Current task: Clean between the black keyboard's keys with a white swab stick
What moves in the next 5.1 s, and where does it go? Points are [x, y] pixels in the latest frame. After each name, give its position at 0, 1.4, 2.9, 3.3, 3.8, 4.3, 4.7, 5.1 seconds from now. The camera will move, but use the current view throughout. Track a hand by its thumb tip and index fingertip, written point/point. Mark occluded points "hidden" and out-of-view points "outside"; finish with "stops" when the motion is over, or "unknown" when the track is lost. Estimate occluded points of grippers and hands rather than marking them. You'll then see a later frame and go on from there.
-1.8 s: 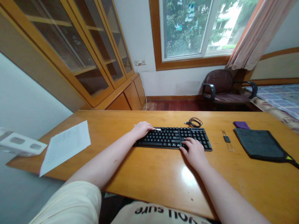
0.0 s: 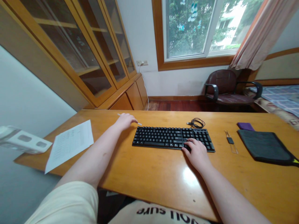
white swab stick: [132, 121] [133, 119] [132, 139] [128, 150] [132, 132] [130, 141] [146, 157] [177, 151]
left hand: [134, 121]/[137, 123] [132, 122]/[134, 121] [131, 141]/[133, 140] [127, 152]/[131, 149] [132, 134]/[133, 134] [129, 146]/[132, 146] [143, 160]/[148, 155] [174, 152]/[173, 153]
right hand: [184, 147]/[185, 145] [184, 147]/[185, 144] [184, 147]/[185, 144] [184, 147]/[185, 145] [184, 147]/[185, 144] [184, 147]/[185, 144] [185, 146]/[185, 144] [190, 143]/[188, 142]

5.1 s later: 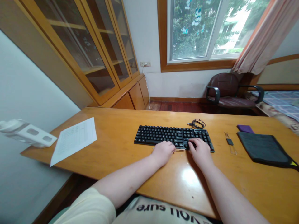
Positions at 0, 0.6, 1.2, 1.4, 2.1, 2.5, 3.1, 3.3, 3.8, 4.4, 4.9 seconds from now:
white swab stick: [178, 150] [135, 147] [165, 148] [135, 147] [141, 146] [120, 143] [120, 139] [135, 140] [183, 144] [200, 151] [211, 155]
left hand: [174, 151]/[174, 152] [136, 147]/[135, 150] [163, 148]/[162, 150] [134, 147]/[133, 150] [139, 146]/[138, 148] [119, 143]/[119, 145] [120, 139]/[120, 141] [134, 142]/[135, 141] [176, 146]/[176, 138] [177, 145]/[177, 134] [177, 144]/[177, 133]
right hand: [190, 142]/[189, 141] [189, 143]/[189, 142] [188, 143]/[189, 142] [188, 143]/[189, 142] [188, 144]/[189, 142] [188, 144]/[189, 142] [188, 144]/[188, 142] [187, 145]/[187, 143] [191, 149]/[186, 149] [205, 153]/[205, 155] [220, 157]/[220, 160]

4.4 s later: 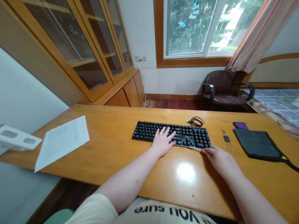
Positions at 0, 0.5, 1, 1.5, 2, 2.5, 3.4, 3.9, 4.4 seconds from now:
white swab stick: [199, 149] [209, 152] [216, 137] [214, 143] [213, 137] [226, 158] [144, 124] [145, 124] [168, 124]
right hand: [204, 151]/[203, 153] [218, 155]/[217, 157] [213, 140]/[213, 137] [214, 148]/[213, 143] [213, 141]/[211, 136] [230, 165]/[226, 158] [148, 123]/[144, 123] [150, 123]/[145, 122] [171, 126]/[167, 125]

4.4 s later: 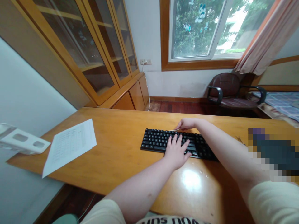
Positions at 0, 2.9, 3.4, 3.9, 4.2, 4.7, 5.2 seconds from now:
white swab stick: [177, 129] [224, 130] [251, 141] [249, 143] [248, 144] [248, 144] [247, 141]
right hand: [180, 131]/[175, 130] [227, 132]/[224, 132] [255, 148]/[252, 150] unknown

